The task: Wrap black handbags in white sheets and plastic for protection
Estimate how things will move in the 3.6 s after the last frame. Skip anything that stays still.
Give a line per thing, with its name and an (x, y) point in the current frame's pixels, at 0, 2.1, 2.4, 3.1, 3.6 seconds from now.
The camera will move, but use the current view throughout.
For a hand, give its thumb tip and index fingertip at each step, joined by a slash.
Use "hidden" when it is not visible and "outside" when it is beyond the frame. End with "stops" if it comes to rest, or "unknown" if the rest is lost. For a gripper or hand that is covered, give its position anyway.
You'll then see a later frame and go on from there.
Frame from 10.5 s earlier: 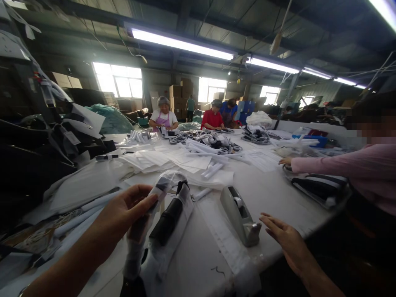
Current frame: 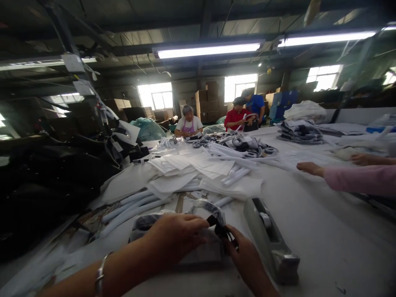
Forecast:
black handbag with plastic-wrapped buckle strap: (186, 239) (152, 228) stops
paper hang tag with string: hidden (89, 224) (73, 201) (167, 227) (193, 250)
left hand: (198, 238)/(204, 228) (107, 191)/(107, 189) (95, 169)/(98, 168) (137, 178)/(145, 171) (157, 202)/(165, 195)

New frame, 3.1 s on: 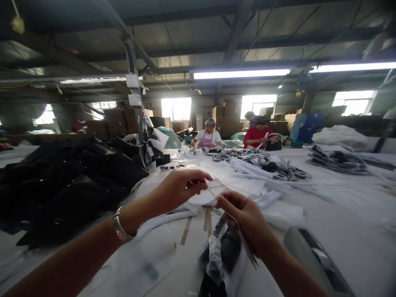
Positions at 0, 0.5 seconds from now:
paper hang tag with string: (247, 246) (277, 279)
left hand: (206, 187)/(211, 181) (220, 215)/(226, 209)
right hand: (219, 196)/(217, 202) (239, 221)/(238, 232)

